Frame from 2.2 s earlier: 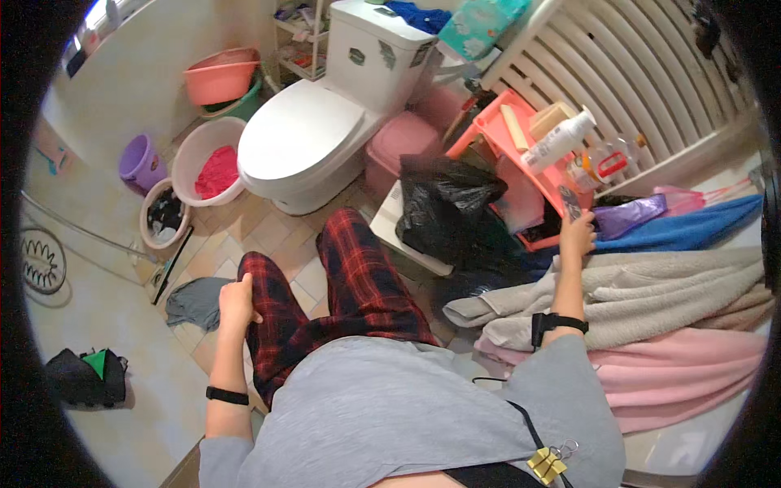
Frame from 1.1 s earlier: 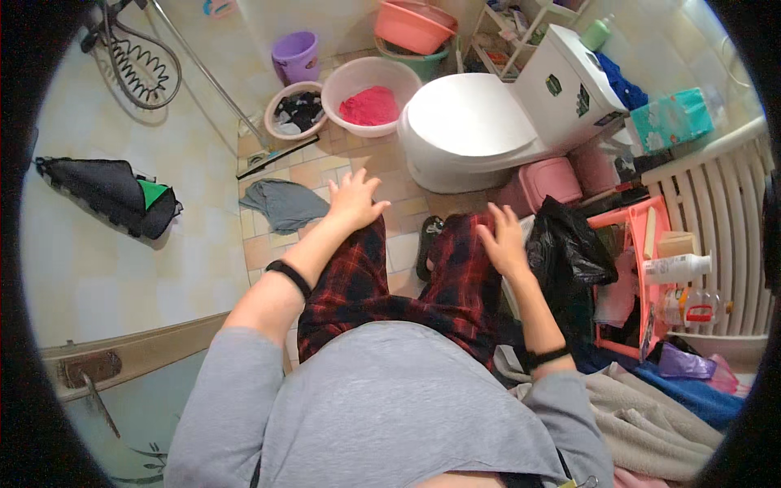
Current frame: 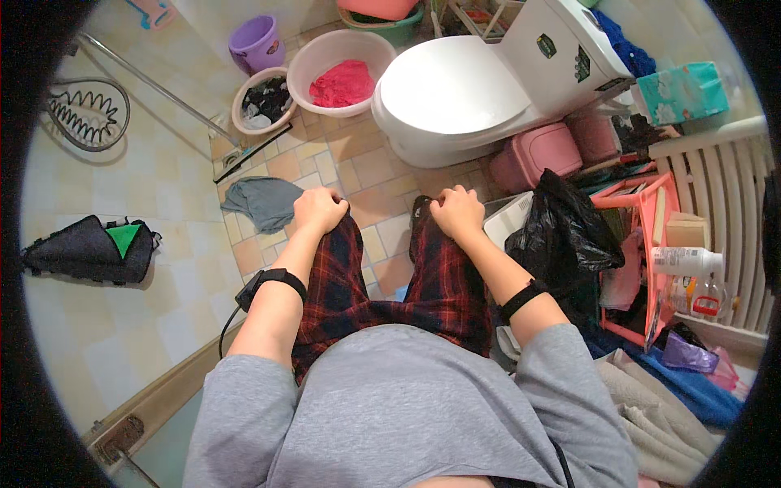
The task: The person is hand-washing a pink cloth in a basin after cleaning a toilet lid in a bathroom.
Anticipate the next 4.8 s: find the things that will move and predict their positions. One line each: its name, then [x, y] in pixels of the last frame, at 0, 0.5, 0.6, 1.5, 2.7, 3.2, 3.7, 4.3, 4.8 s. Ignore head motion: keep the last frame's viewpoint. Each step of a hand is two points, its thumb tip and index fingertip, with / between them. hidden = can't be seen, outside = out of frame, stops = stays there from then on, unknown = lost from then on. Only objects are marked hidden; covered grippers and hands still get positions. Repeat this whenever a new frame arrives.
right hand: [437, 202]/[447, 199] [439, 203]/[449, 200] [440, 203]/[450, 201] [453, 208]/[462, 208] [450, 204]/[455, 206] unknown

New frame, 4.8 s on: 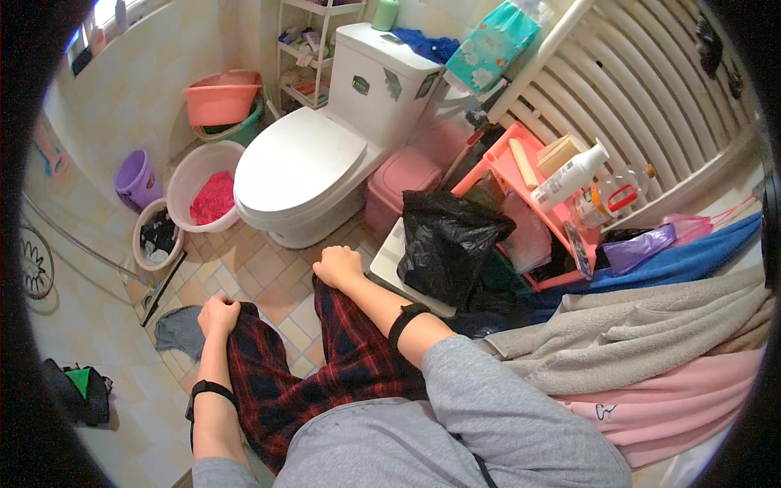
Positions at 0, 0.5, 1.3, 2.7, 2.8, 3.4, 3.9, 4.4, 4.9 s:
light blue plastic stool: hidden [334, 371] [331, 397] hidden hidden hidden hidden hidden [297, 293]
left hand: [233, 304]/[229, 304] [199, 355]/[185, 345] [191, 378]/[188, 376] [188, 314]/[174, 311] [188, 303]/[179, 306] [178, 310]/[171, 309] [202, 256]/[203, 244] [196, 204]/[195, 192] [220, 198]/[213, 196]
right hand: [321, 263]/[330, 261] [346, 266]/[349, 256] [355, 433]/[365, 430] [357, 235]/[373, 222] [348, 248]/[358, 235] [366, 235]/[364, 231] [372, 316]/[372, 309] [405, 242]/[406, 234] [401, 69]/[402, 66]

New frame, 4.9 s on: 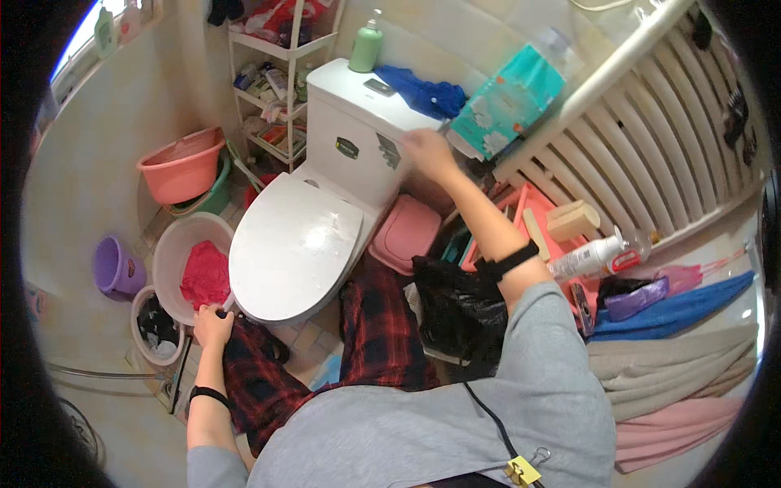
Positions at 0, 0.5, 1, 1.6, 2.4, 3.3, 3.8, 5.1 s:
blue cleaning cloth: [422, 93] [409, 82] [390, 123] [329, 237] [280, 277] [305, 246] [306, 235] [339, 225]
left hand: [230, 316]/[219, 311] [222, 316]/[218, 316] [229, 311]/[224, 313] [222, 312]/[216, 315] [217, 316]/[213, 318] stops
right hand: [408, 144]/[407, 136] [424, 107]/[431, 91] [420, 118]/[421, 109] [340, 238]/[338, 209] [277, 313]/[262, 290] [309, 270]/[296, 261] [334, 226]/[320, 231] [328, 248]/[321, 225]

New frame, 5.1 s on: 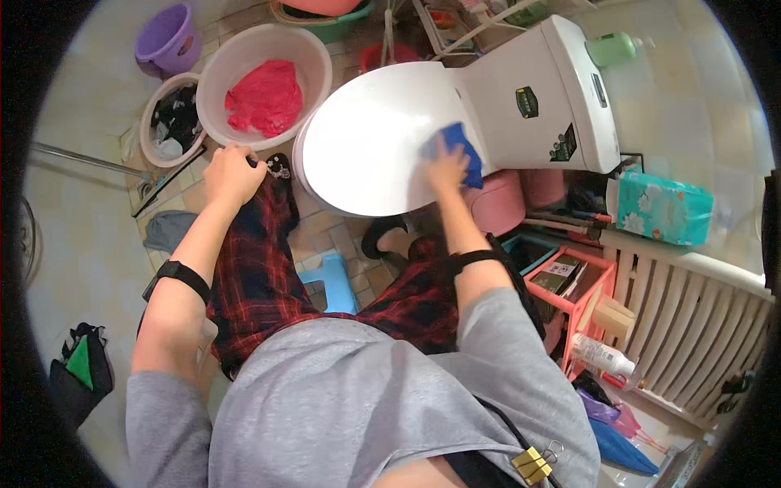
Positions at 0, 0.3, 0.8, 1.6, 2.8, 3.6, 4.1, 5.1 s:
blue cleaning cloth: [455, 155] [352, 189] [405, 123] [447, 95] [371, 198] [427, 134] [408, 175] [421, 176]
left hand: [260, 162]/[251, 160] [256, 164]/[248, 162] [251, 163]/[243, 163] [245, 170]/[237, 168] [209, 187]/[202, 186] unknown
right hand: [424, 164]/[434, 138] [359, 225]/[335, 207] [381, 151]/[377, 118] [430, 93]/[435, 72] [385, 236]/[372, 231] [392, 150]/[403, 122] [414, 207]/[393, 185] [428, 200]/[409, 183]

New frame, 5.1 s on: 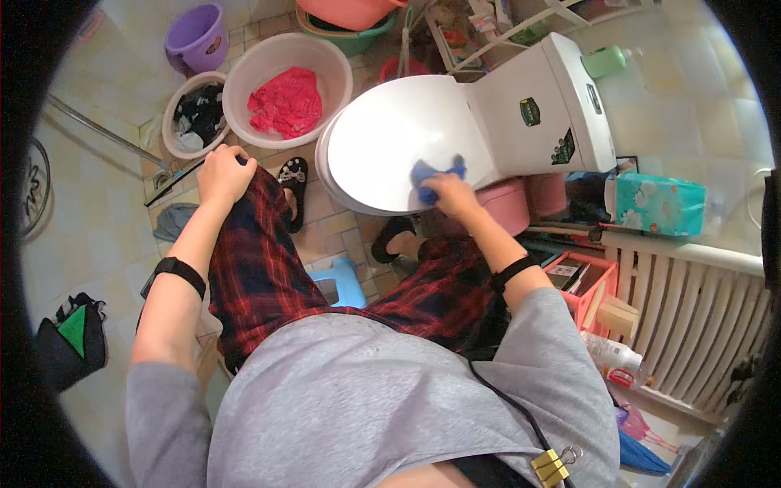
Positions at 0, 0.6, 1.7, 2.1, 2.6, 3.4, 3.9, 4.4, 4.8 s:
blue cleaning cloth: [436, 178] [430, 169] [473, 171] [348, 170] [465, 142] [337, 148] [435, 200] [486, 163] [359, 173]
left hand: [251, 160]/[242, 160] [258, 159]/[250, 158] [258, 159]/[250, 158] [270, 154]/[261, 154] [270, 157]/[261, 157] [270, 156]/[260, 155] [263, 158]/[253, 158] [272, 151]/[263, 151] [271, 152]/[262, 151]
right hand: [441, 200]/[424, 184] [405, 197]/[409, 165] [466, 170]/[475, 154] [347, 195]/[332, 183] [454, 140]/[460, 123] [344, 175]/[322, 152] [443, 219]/[429, 218] [482, 158]/[491, 140] [357, 200]/[341, 175]

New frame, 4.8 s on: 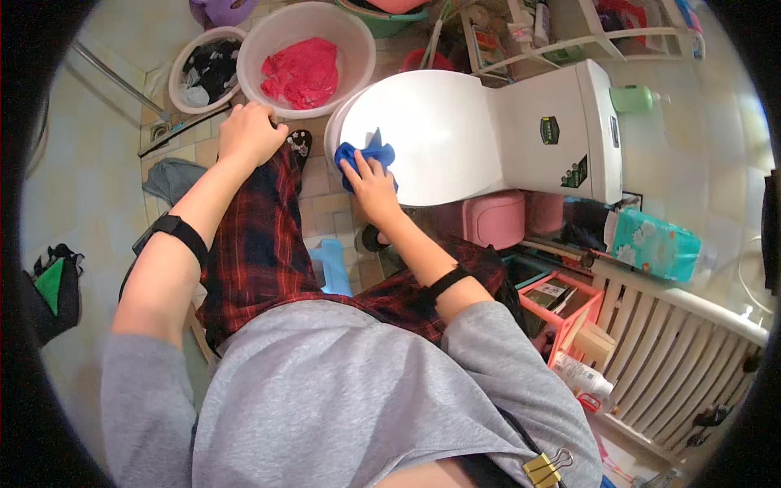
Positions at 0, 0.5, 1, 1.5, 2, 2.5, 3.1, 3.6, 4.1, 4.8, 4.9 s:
blue cleaning cloth: [364, 161] [468, 149] [395, 186] [371, 163] [482, 161] [463, 93] [355, 170] [452, 179] [460, 172] [366, 184] [406, 185]
left hand: [278, 126]/[268, 123] [269, 133]/[258, 131] [260, 133]/[250, 130] [268, 131]/[258, 129] [278, 133]/[269, 130] [276, 131]/[268, 128] [281, 132]/[271, 128] [275, 134]/[265, 131] [270, 133]/[261, 133] [279, 134]/[269, 130] [281, 133]/[269, 130]
right hand: [357, 188]/[345, 160] [451, 141]/[465, 125] [403, 211]/[382, 193] [367, 190]/[353, 166] [464, 157]/[482, 143] [444, 98]/[452, 80] [345, 188]/[334, 168] [432, 183]/[442, 168] [446, 183]/[448, 167] [372, 209]/[356, 191] [409, 212]/[396, 193]

